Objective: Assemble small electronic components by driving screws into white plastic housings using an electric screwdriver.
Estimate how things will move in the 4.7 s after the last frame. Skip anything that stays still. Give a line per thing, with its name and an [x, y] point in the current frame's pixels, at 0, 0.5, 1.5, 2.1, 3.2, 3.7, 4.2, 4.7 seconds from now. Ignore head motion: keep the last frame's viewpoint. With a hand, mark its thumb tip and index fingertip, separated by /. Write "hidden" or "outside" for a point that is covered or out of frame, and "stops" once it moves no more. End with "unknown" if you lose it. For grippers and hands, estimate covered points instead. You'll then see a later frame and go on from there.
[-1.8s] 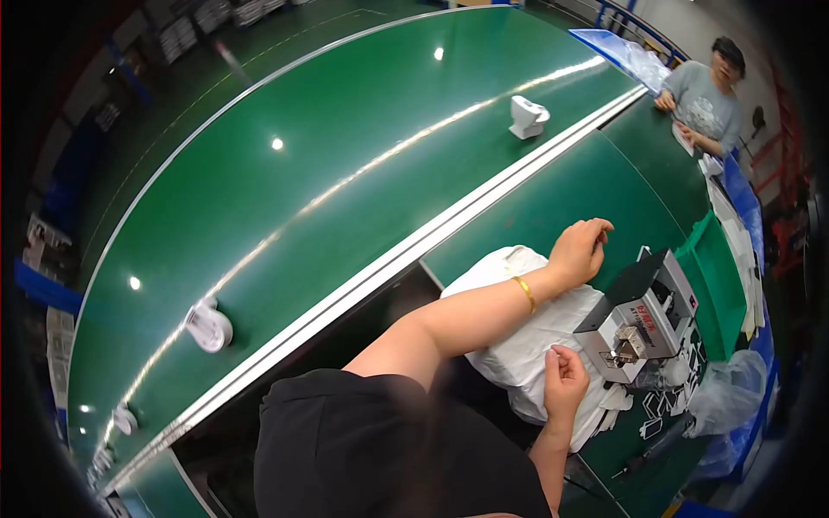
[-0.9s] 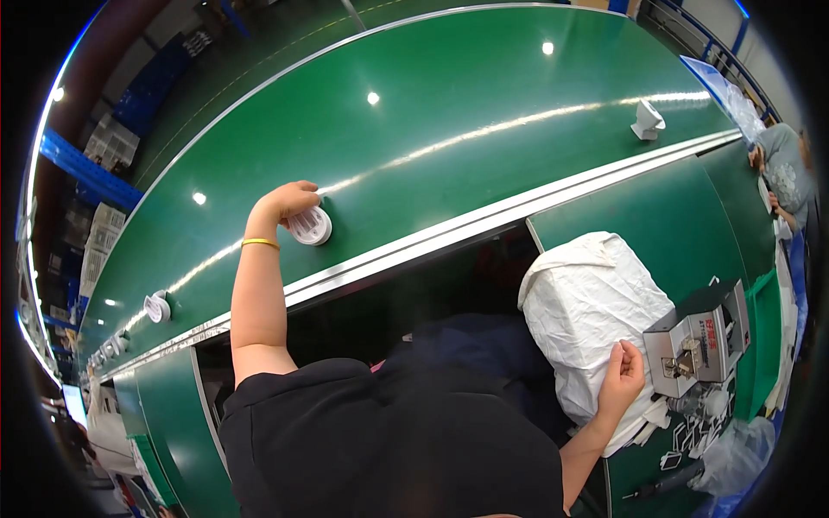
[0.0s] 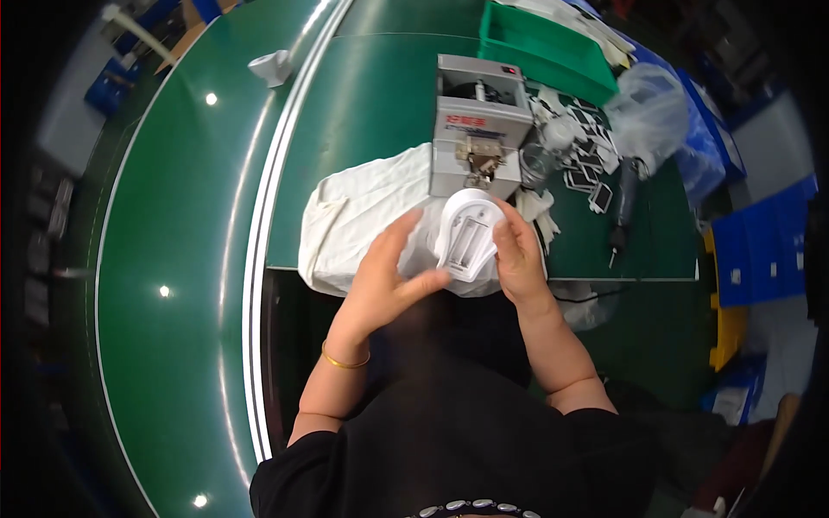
white plastic housing: [468, 236] [473, 265] [464, 265] [463, 266] [468, 288] [472, 289] [474, 265] [472, 261]
small white battery cover: [601, 198] [601, 198] [597, 181] [469, 267] [469, 307] [472, 311] [467, 272] [461, 270]
left hand: [442, 271]/[420, 214] [472, 309]/[448, 226] [475, 309]/[437, 221] [475, 309]/[441, 224] [474, 318]/[446, 237] [475, 308]/[443, 235] [471, 307]/[442, 223] [464, 299]/[439, 233]
right hand: [494, 223]/[480, 194] [582, 206]/[594, 187] [614, 186]/[619, 177] [481, 257]/[474, 242] [477, 296]/[478, 250] [479, 295]/[482, 248] [603, 187]/[629, 181] [610, 197]/[608, 192]

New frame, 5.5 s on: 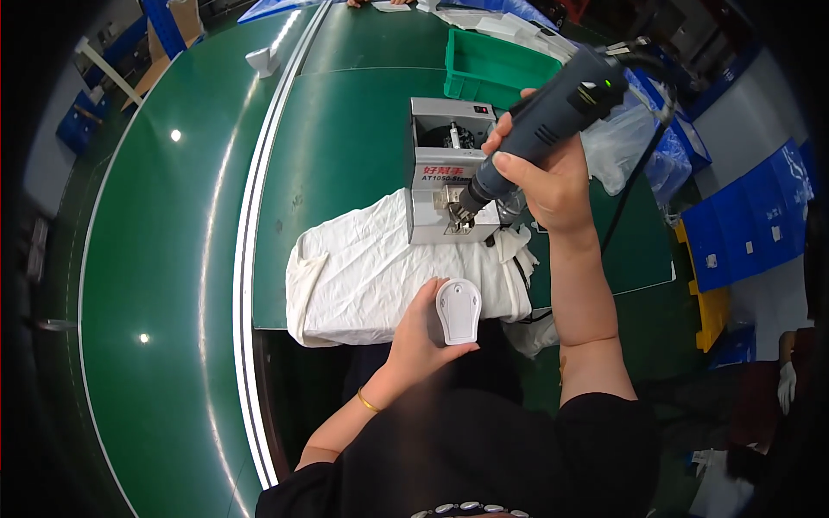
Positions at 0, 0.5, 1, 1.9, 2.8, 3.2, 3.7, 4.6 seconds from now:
white plastic housing: [457, 311] [454, 309] [452, 309] hidden [468, 326] [469, 321] [474, 327] [439, 338]
dark electric screwdriver: [544, 126] [514, 120] [560, 220] [552, 244] [581, 217] [608, 210] [584, 211] [597, 216]
small white battery cover: [459, 317] [460, 319] [462, 320] hidden [455, 320] [450, 313] [450, 320] [430, 314]
left hand: [470, 348]/[431, 278] [471, 350]/[474, 312] [472, 348]/[476, 311] unknown
right hand: [506, 164]/[522, 93] [473, 140]/[499, 82] [505, 221]/[520, 170] [485, 254]/[506, 211] [532, 221]/[542, 189] [589, 197]/[603, 197] [581, 199]/[585, 200] [468, 345]/[455, 302]

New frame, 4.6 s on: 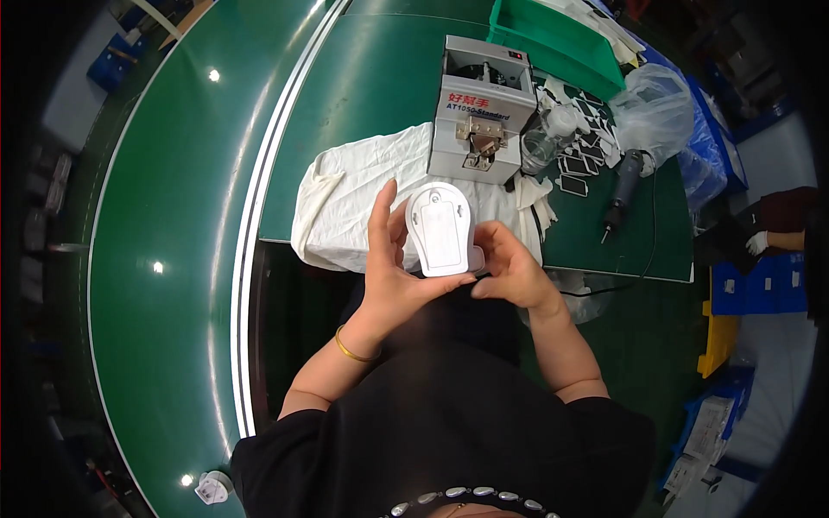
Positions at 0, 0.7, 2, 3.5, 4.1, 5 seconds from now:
white plastic housing: [440, 231] [497, 244] outside stops
left hand: [472, 285]/[395, 181] [394, 248]/[415, 209] [348, 93]/[317, 69] [379, 111]/[376, 103] stops
right hand: [475, 281]/[470, 234] [431, 233]/[432, 213] [441, 195]/[445, 184] [431, 195]/[435, 190] stops

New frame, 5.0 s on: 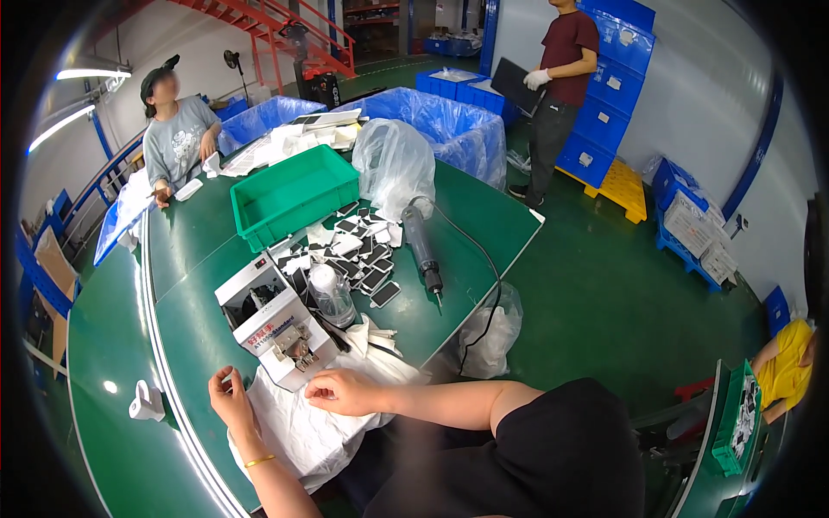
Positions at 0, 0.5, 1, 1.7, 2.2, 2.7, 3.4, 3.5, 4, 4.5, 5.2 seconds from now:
right hand: [312, 403]/[312, 396] [312, 403]/[312, 396] [312, 403]/[312, 396] [312, 402]/[312, 397] [311, 402]/[312, 397] [310, 404]/[311, 398] [313, 402]/[313, 396] [313, 403]/[312, 397] [326, 395]/[324, 388] [324, 380]/[320, 375] [324, 378]/[319, 371]

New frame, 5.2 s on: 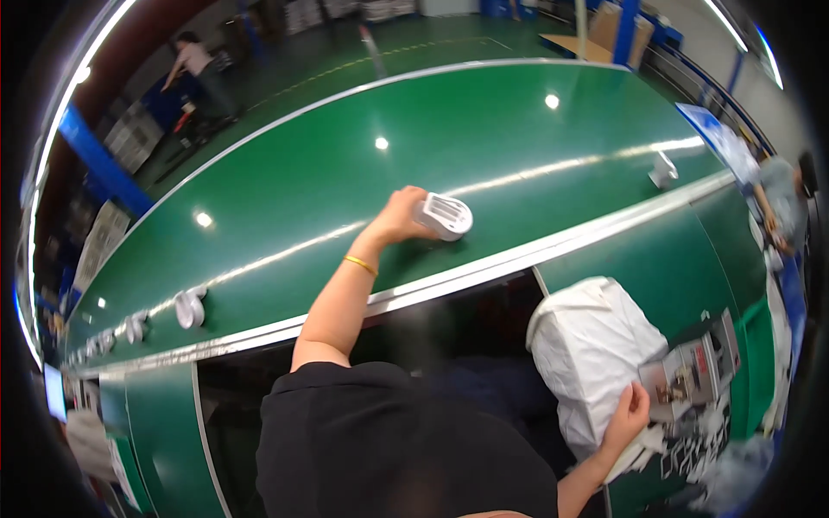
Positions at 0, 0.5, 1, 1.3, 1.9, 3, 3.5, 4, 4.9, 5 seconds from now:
white plastic housing: [444, 216] [610, 346] [608, 420] [606, 421] [607, 421] [597, 432] [600, 430] [609, 423] stops
dark electric screwdriver: [674, 500] [674, 500] [674, 500] [674, 500] [674, 500] [674, 500] [674, 500] [674, 500] [710, 485] [726, 454]
small white battery cover: [669, 462] [669, 462] [669, 462] [669, 462] [683, 459] [596, 435] [591, 440] [609, 426] stops
left hand: [435, 233]/[430, 202] [590, 357]/[594, 329] [573, 448]/[633, 389] [572, 445]/[626, 393] [573, 447]/[630, 391] [564, 454]/[622, 405] [592, 431]/[622, 396] [577, 446]/[631, 406] [573, 448]/[611, 437] [574, 448]/[612, 437]
right hand: [629, 388]/[633, 383] [619, 388]/[635, 370] [610, 431]/[627, 408] [658, 459]/[667, 462] [674, 459]/[684, 458] [604, 431]/[618, 415] [601, 435]/[615, 417] [658, 457]/[669, 454] [705, 495]/[732, 473] [718, 466]/[748, 446]

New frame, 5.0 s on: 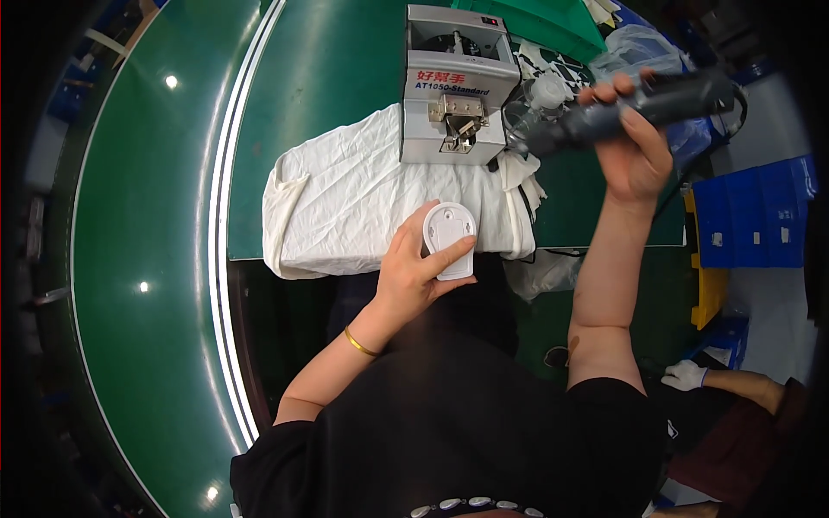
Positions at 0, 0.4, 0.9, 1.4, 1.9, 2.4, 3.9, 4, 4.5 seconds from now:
white plastic housing: [449, 240] [451, 241] [451, 241] [451, 240] [451, 240] [452, 242] [400, 221] [312, 181] [187, 155]
dark electric screwdriver: [622, 113] [539, 36] [540, 36] [590, 130] [570, 128] [563, 131] [608, 166] [609, 166] [617, 139]
left hand: [466, 279]/[474, 239] [464, 282]/[471, 238] [464, 281]/[470, 237] [466, 279]/[472, 236] [467, 280]/[473, 237] [468, 280]/[474, 238] [371, 247]/[376, 212] [300, 200]/[279, 170] [207, 170]/[184, 179]
right hand: [626, 124]/[634, 70] [508, 66]/[511, 14] [477, 25]/[500, 0] [493, 145]/[518, 77] [461, 158]/[479, 116] [453, 163]/[473, 130] [600, 146]/[603, 143] [604, 146]/[613, 143] [595, 149]/[609, 135]

